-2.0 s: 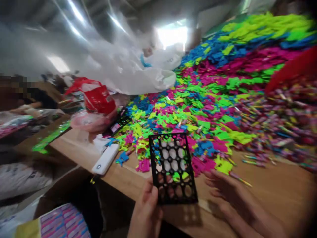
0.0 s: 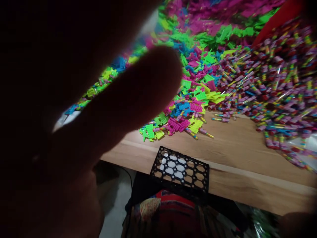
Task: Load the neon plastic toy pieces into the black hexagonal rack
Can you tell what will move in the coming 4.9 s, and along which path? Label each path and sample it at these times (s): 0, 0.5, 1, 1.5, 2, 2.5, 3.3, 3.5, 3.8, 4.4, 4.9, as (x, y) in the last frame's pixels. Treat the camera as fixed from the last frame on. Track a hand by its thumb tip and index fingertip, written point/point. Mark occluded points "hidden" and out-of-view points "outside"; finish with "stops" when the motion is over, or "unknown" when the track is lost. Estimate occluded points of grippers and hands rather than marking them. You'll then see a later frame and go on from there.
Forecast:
black hexagonal rack: (180, 171) (180, 171) (180, 171) (180, 171) (183, 168) (174, 168) (183, 163) (183, 161) (178, 169) (179, 165) (180, 159)
green plastic toy: (148, 132) (148, 132) (148, 132) (148, 132) (155, 133) (169, 142) (163, 154) (159, 164) (153, 168) stops
pink plastic toy: hidden hidden hidden hidden hidden hidden (175, 131) (175, 131) (175, 131) (173, 136) (172, 160)

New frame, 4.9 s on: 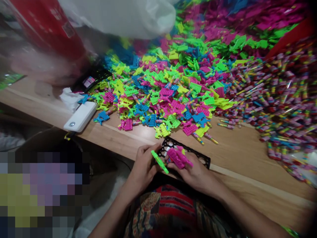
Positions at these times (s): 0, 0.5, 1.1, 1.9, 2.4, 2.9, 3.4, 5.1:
green plastic toy: (159, 162) (160, 161) (160, 160) (157, 161) (157, 159) (157, 160) (159, 160) (152, 162)
pink plastic toy: (179, 157) (170, 168) (170, 168) (166, 168) (166, 167) (166, 167) (168, 167) (160, 172)
pink plastic toy: (190, 129) (190, 129) (192, 143) (178, 175) (178, 174) (177, 173) (181, 174) (172, 181)
yellow plastic toy: (202, 132) (202, 132) (202, 132) (202, 132) (204, 136) (212, 155) (198, 166) (184, 192)
blue plastic toy: hidden hidden (202, 119) (202, 119) (202, 119) (202, 119) (202, 119) (198, 138)
left hand: (159, 164)/(161, 145) (162, 163)/(161, 145) (165, 165)/(160, 144) (166, 162)/(159, 142) (167, 163)/(160, 144) (166, 162)/(162, 145) (167, 163)/(163, 145) (163, 164)/(158, 146)
right hand: (171, 163)/(167, 164) (183, 150)/(179, 148) (194, 151)/(197, 154) (192, 153)/(185, 152) (210, 150)/(207, 151) (191, 165)/(192, 163) (192, 174)/(183, 172) (206, 137)/(202, 138)

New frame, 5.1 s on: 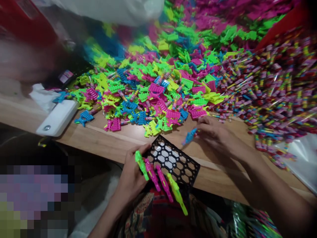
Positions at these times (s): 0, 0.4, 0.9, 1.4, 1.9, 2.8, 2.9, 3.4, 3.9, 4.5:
black hexagonal rack: (172, 163) (172, 166) (169, 162) (171, 161) (173, 160) (171, 156) (172, 157) (166, 161) stops
green plastic toy: (142, 165) (143, 161) (148, 161) (146, 161) (144, 161) (142, 160) (142, 159) (133, 160) stops
pink plastic toy: (152, 175) (154, 171) (158, 171) (156, 171) (155, 171) (153, 171) (153, 170) (143, 169) stops
pink plastic toy: (164, 183) (165, 180) (169, 181) (168, 180) (166, 179) (165, 179) (164, 180) (156, 177) stops
yellow plastic toy: (177, 193) (177, 190) (180, 192) (179, 189) (178, 187) (176, 189) (175, 190) (168, 186) stops
blue plastic toy: (190, 136) (162, 139) (157, 139) (151, 153) (150, 154) (149, 153) (149, 152) (139, 153) (142, 151) (141, 151)
pink plastic toy: (173, 117) (173, 117) (173, 117) (173, 117) (174, 116) (163, 154) (160, 162) (152, 160) stops
green plastic toy: hidden hidden hidden hidden hidden (165, 124) (165, 124) (165, 124) (165, 128) (182, 135)
right hand: (198, 134)/(194, 135) (155, 151)/(154, 151) (153, 149)/(151, 149) (152, 155)/(147, 157) (179, 106)/(172, 108) (160, 157)/(154, 159) (158, 159)/(153, 161) (175, 125)/(174, 124) (173, 134)/(173, 134) (171, 149)/(174, 148)

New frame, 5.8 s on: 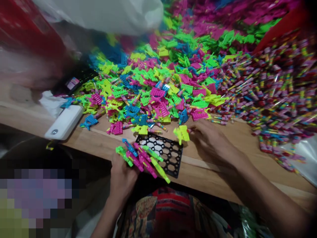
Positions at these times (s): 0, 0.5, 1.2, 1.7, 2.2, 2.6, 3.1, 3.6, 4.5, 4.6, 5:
pink plastic toy: (148, 167) (149, 166) (147, 166) (148, 167) (149, 171) (152, 170) (151, 174) (147, 172) (148, 173) (149, 172) (149, 170)
yellow plastic toy: (160, 171) (163, 170) (158, 171) (160, 172) (161, 175) (165, 176) (163, 179) (160, 181) (162, 181) (162, 180) (161, 176)
green plastic toy: (152, 153) (154, 152) (151, 153) (154, 154) (153, 156) (157, 157) (157, 159) (153, 159) (155, 159) stops
yellow plastic toy: (181, 134) (181, 161) (172, 177) (174, 179) (175, 184) (178, 184) (177, 189) (174, 190) (176, 191) (177, 189) (175, 186)
pink plastic toy: (199, 114) (199, 114) (200, 114) (201, 128) (172, 150) (168, 163) stops
yellow plastic toy: (141, 130) (141, 130) (141, 130) (141, 130) (141, 130) (141, 130) (149, 133) (191, 153) (192, 174) (189, 192) (188, 191)
left hand: (140, 160)/(135, 151) (141, 158)/(137, 148) (140, 159)/(137, 157) (141, 158)/(138, 150) (141, 159)/(139, 156) (143, 158)/(140, 149) (143, 160)/(140, 148) (142, 160)/(138, 147) (142, 160)/(141, 149) stops
right hand: (192, 133)/(187, 132) (179, 167)/(169, 166) (200, 126)/(207, 125) (204, 139)/(205, 133) (169, 158)/(165, 162) (163, 161)/(161, 166) (160, 134)/(159, 136) (177, 161)/(180, 159) (183, 182)/(176, 179) (180, 188)/(172, 187) (184, 154)/(177, 155)

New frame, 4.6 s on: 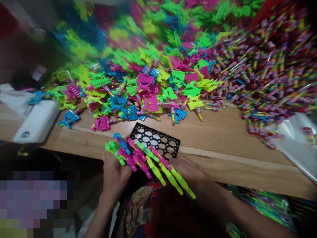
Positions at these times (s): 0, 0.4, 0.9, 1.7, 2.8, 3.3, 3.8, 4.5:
black hexagonal rack: (154, 144) (154, 146) (154, 145) (151, 143) (154, 145) (153, 145) (152, 145) (163, 152)
green plastic toy: (115, 153) (118, 152) (118, 153) (111, 154) (113, 154) (111, 155) (109, 155) (126, 157)
pink plastic toy: (128, 160) (129, 159) (130, 160) (123, 161) (126, 163) (124, 163) (121, 163) (138, 168)
pink plastic toy: (142, 165) (142, 164) (143, 165) (138, 167) (141, 169) (138, 170) (135, 170) (150, 178)
yellow plastic toy: (156, 171) (155, 168) (155, 170) (152, 172) (153, 174) (150, 175) (148, 176) (162, 186)
blue plastic toy: (122, 143) (124, 144) (124, 145) (118, 145) (120, 146) (118, 145) (116, 145) (134, 150)
pink plastic toy: (136, 149) (137, 149) (137, 150) (132, 151) (134, 152) (132, 152) (130, 153) (146, 158)
green plastic toy: (148, 152) (148, 151) (148, 152) (144, 153) (146, 154) (143, 155) (141, 155) (158, 164)
yellow plastic toy: (171, 178) (169, 175) (169, 176) (167, 179) (168, 182) (165, 183) (163, 183) (173, 193)
pink plastic toy: (160, 157) (159, 156) (159, 157) (157, 159) (158, 160) (155, 161) (153, 162) (168, 172)
yellow plastic toy: (182, 182) (181, 179) (182, 180) (180, 183) (181, 187) (178, 188) (175, 189) (183, 197)
pink plastic toy: hidden hidden (179, 108) (175, 148) (170, 166) (167, 167) (165, 168) (178, 179)
blue plastic toy: (180, 115) (180, 115) (180, 115) (180, 115) (178, 120) (196, 147) (178, 173) (189, 188)
yellow plastic toy: (195, 103) (195, 103) (195, 103) (195, 103) (195, 103) (195, 103) (195, 103) (170, 119)
right hand: (174, 178)/(166, 178) (176, 145)/(170, 146) (185, 119)/(186, 110) (173, 157)/(165, 158) (189, 120)/(186, 120) (181, 157)/(178, 155) (179, 166)/(169, 167) (174, 133)/(175, 131)

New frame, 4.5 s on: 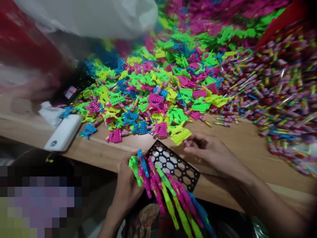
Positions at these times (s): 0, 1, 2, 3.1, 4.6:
black hexagonal rack: (172, 169) (171, 171) (167, 166) (162, 163) hidden
green plastic toy: (135, 171) (141, 169) (140, 170) (126, 170) hidden
pink plastic toy: (146, 183) (151, 181) (151, 181) (136, 180) hidden
pink plastic toy: (158, 196) (163, 194) (162, 194) (147, 191) hidden
yellow plastic toy: (170, 208) (176, 208) (175, 209) (160, 201) hidden
blue plastic toy: (143, 163) (148, 162) (147, 162) (133, 161) hidden
pink plastic toy: (155, 173) (159, 172) (158, 172) (144, 171) hidden
green plastic toy: (166, 182) (171, 180) (170, 180) (156, 177) hidden
yellow plastic toy: (183, 218) (187, 214) (187, 218) (174, 213) hidden
pink plastic toy: (177, 192) (182, 189) (181, 189) (167, 185) hidden
yellow plastic toy: (195, 225) (198, 220) (199, 224) (186, 221) hidden
pink plastic toy: (189, 202) (194, 201) (194, 204) (179, 198) hidden
blue plastic toy: (202, 214) (205, 214) (205, 215) (188, 207) hidden
yellow plastic toy: (180, 135) (149, 154) (149, 153) (131, 155) hidden
pink plastic toy: (159, 130) (159, 129) (166, 148) (151, 160) hidden
blue plastic toy: (140, 128) (140, 128) (140, 128) (156, 144) hidden
left hand: (148, 171)/(147, 156) (149, 172)/(149, 157) (150, 173)/(148, 158) (139, 172)/(137, 170) unknown
right hand: (183, 149)/(184, 147) (156, 147)/(152, 148) (159, 156)/(159, 161) (163, 150)/(162, 148) (176, 146)/(177, 143)

